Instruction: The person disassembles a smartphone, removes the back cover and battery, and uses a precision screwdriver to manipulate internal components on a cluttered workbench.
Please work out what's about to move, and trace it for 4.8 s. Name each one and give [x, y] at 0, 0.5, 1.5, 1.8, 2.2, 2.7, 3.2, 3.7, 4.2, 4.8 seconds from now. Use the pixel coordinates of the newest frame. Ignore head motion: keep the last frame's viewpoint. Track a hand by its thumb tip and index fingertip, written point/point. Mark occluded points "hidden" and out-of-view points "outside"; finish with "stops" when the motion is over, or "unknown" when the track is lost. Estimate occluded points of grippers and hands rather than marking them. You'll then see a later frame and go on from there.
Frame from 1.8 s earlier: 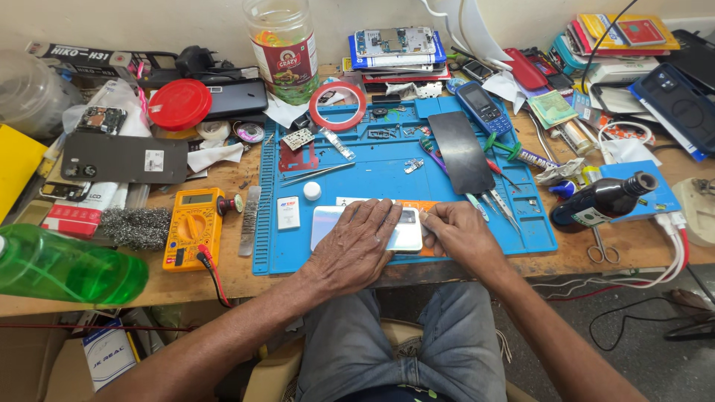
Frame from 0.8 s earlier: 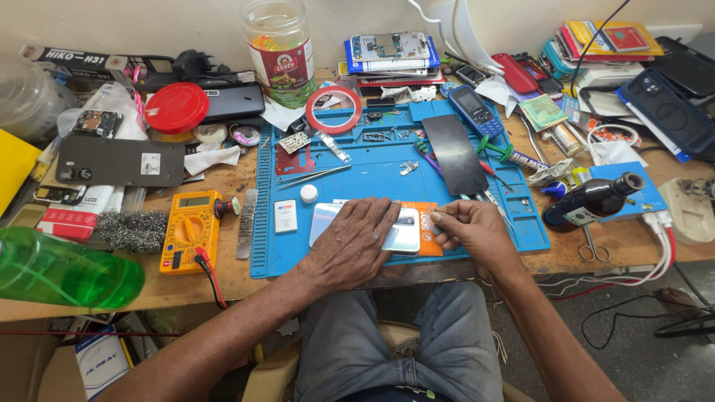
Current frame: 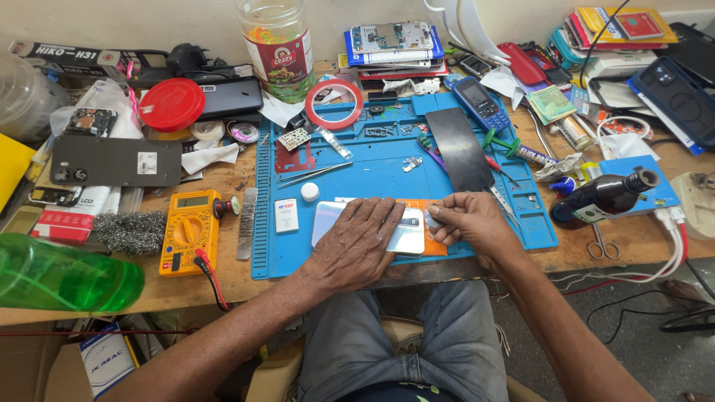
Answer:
smartphone body: [369, 228] [369, 232] [368, 225] [368, 227] [380, 229] [386, 229] [388, 227] [388, 229] [380, 233] [381, 230]
silver-blue phone back cover: [369, 228] [368, 231] [368, 225] [368, 226] [381, 229] [385, 228] [387, 227] [387, 228] [380, 232] [381, 230]
dark brown bottle: [601, 199] [601, 199] [601, 199] [596, 183] [502, 199] [503, 206] [500, 204] [504, 207] [626, 212] [604, 204]
thin plastic pry sheet: [431, 220] [427, 222] [433, 245] stops
left hand: [393, 248]/[396, 203] [392, 253]/[399, 206] [397, 254]/[396, 210] [380, 235]/[396, 210] [389, 240]/[416, 226] [394, 243]/[418, 228] [396, 243]/[417, 227] [396, 243]/[419, 228] [384, 254]/[410, 232] [387, 242]/[408, 217]
right hand: [434, 209]/[431, 215] [425, 209]/[426, 219] [528, 186]/[538, 178] [556, 182]/[610, 170] [486, 221]/[482, 185] [486, 220]/[456, 205] [491, 220]/[455, 207] [490, 229]/[482, 191] [596, 214]/[641, 191] [465, 235]/[463, 236]

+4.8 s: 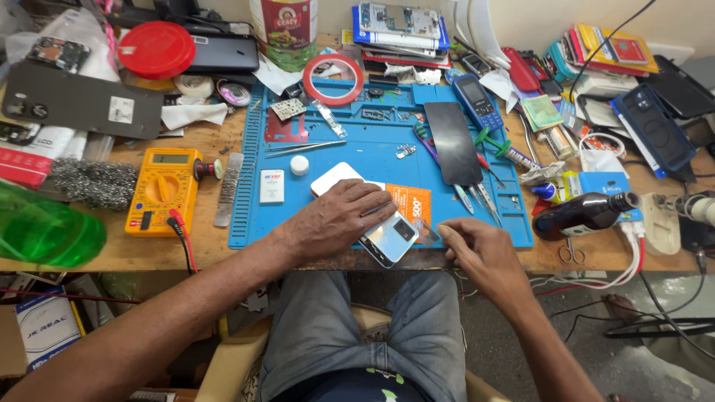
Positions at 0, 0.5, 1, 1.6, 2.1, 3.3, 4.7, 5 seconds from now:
smartphone body: [364, 216] [365, 216] [365, 217] [365, 217] [366, 218] [376, 199] stops
silver-blue phone back cover: [365, 214] [366, 215] [366, 216] [366, 216] [367, 217] [395, 165] [401, 101] [457, 118]
thin plastic pry sheet: [429, 234] [421, 228] [420, 228] [418, 224] [417, 224] [451, 212] stops
left hand: [369, 228]/[394, 205] [369, 227]/[390, 199] [369, 227]/[390, 201] [369, 228]/[390, 200] [369, 231]/[389, 202] [379, 175]/[398, 161] [415, 119]/[428, 84] [474, 106]/[497, 56]
right hand: [446, 230]/[443, 231] [423, 228]/[430, 244] [421, 227]/[423, 239] [415, 225]/[423, 242] [413, 223]/[416, 238] [457, 210]/[464, 198] [387, 246]/[398, 218] [389, 246]/[398, 218]

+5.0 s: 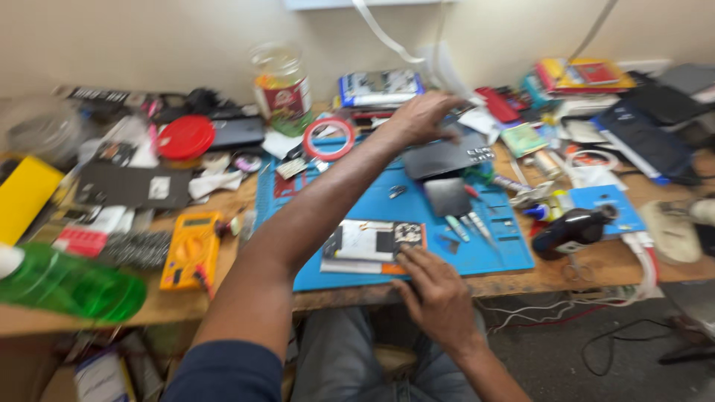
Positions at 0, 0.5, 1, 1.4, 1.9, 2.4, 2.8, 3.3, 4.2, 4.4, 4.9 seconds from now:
left hand: [463, 143]/[475, 97] [347, 274]/[356, 201] [354, 275]/[350, 206] [363, 274]/[358, 224] [412, 260]/[406, 210] [346, 298]/[334, 241] [340, 293]/[334, 242] [421, 326]/[419, 269] [349, 281]/[351, 221] [356, 267]/[360, 215] [357, 251]/[356, 241]
right hand: [396, 283]/[401, 255] [418, 274]/[428, 250] [428, 284]/[437, 261] [426, 289]/[436, 264] [426, 290]/[434, 266] [384, 308]/[404, 256] [366, 314]/[382, 256] [449, 283]/[458, 243] [384, 315]/[393, 278] [390, 315]/[401, 278] [380, 265]/[389, 225]

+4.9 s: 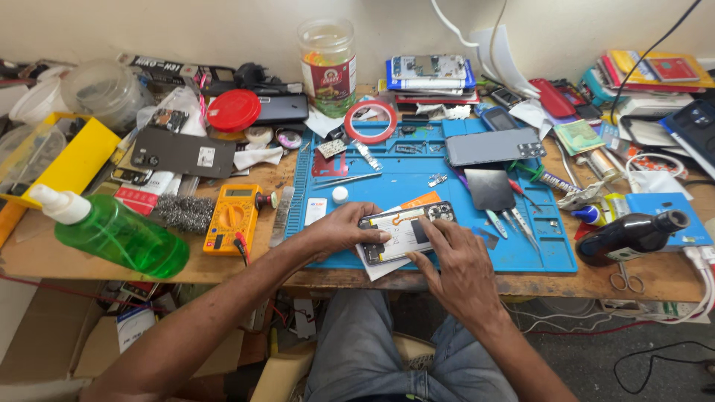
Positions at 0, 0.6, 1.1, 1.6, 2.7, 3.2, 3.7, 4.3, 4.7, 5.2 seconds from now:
smartphone body: [408, 231] [409, 230] [450, 269] [422, 213] [411, 223] [417, 220] stops
silver-blue phone back cover: [495, 146] [495, 146] [495, 146] [495, 146] [495, 146] [495, 146] [495, 146] [490, 131] [486, 138] [416, 97]
orange and white packet: [402, 239] [403, 237] [419, 264] [416, 227] [407, 226] [410, 237] [416, 240] stops
left hand: [389, 238]/[387, 228] [388, 234]/[388, 221] [413, 330]/[408, 284] [346, 300]/[341, 277] unknown
right hand: [412, 253]/[425, 215] [474, 251]/[464, 251] [472, 280]/[461, 245] [429, 225]/[425, 187] [427, 250]/[413, 191] [442, 235]/[445, 188] [524, 199]/[514, 179] [525, 156]/[512, 137] [522, 155]/[496, 130] [474, 122]/[455, 100]

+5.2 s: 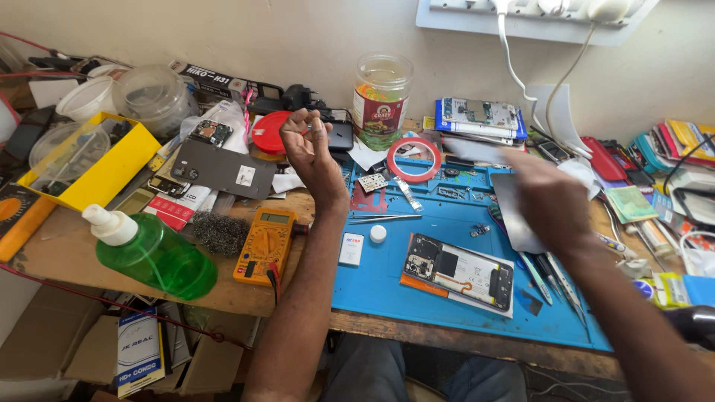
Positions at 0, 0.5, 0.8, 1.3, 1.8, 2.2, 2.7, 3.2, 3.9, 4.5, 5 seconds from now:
silver-blue phone back cover: [483, 152] [425, 177] stops
black sheet with gold-printed reverse: [515, 214] [515, 214] [515, 214] [515, 214] [543, 198] [529, 220] [529, 220] [529, 220] [533, 208] [501, 165] [501, 165]
bunch of tweezers and precision tools: [547, 276] [547, 276] [547, 276] [564, 255] [584, 234] [628, 200] [623, 224] stops
red-handled precision screwdriver: [566, 252] [566, 252] [566, 252] [566, 252] [566, 252] [566, 252] [604, 244] hidden hidden hidden hidden
flux syringe with green plunger: [588, 237] [588, 237] [588, 237] [588, 237] [588, 237] [588, 237] [577, 224] [619, 183] [614, 186] stops
blue opening pick: hidden hidden hidden hidden hidden hidden hidden hidden [525, 257] [534, 258] [566, 214]
left hand: [316, 122]/[309, 114] [354, 131]/[344, 120] [375, 135]/[362, 121] [383, 143]/[373, 126] [388, 146]/[376, 126] [394, 148]/[382, 126] [406, 156]/[396, 132] [411, 159]/[401, 132] [417, 162]/[409, 134] [422, 167]/[417, 145] [407, 161]/[403, 138]
right hand: [522, 175]/[505, 151] [450, 192]/[450, 175] [526, 235]/[540, 207] [532, 258]/[545, 213] [582, 251]/[596, 207] [604, 221]/[610, 188] [600, 258]/[601, 250] [607, 204]/[617, 209] [540, 199]/[547, 180] [529, 265]/[522, 251] [553, 275]/[539, 262]

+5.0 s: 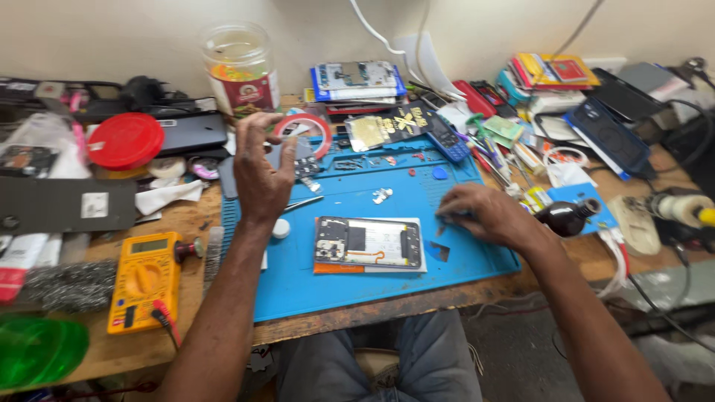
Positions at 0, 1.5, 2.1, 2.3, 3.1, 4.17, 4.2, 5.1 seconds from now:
small metal blade: [442, 226] [387, 172] [444, 184] stops
left hand: [293, 142]/[281, 119] [372, 144]/[368, 125] [324, 121]/[307, 86] [298, 107]/[275, 80] [292, 108]/[271, 86] [308, 113]/[285, 89] [307, 113]/[285, 89] [315, 112]/[294, 89]
right hand: [455, 218]/[442, 210] [406, 183]/[401, 167] [467, 156]/[470, 145] [420, 188]/[412, 176] [489, 121]/[483, 113] [502, 116]/[504, 115] [499, 117]/[502, 116] [477, 118]/[484, 115]

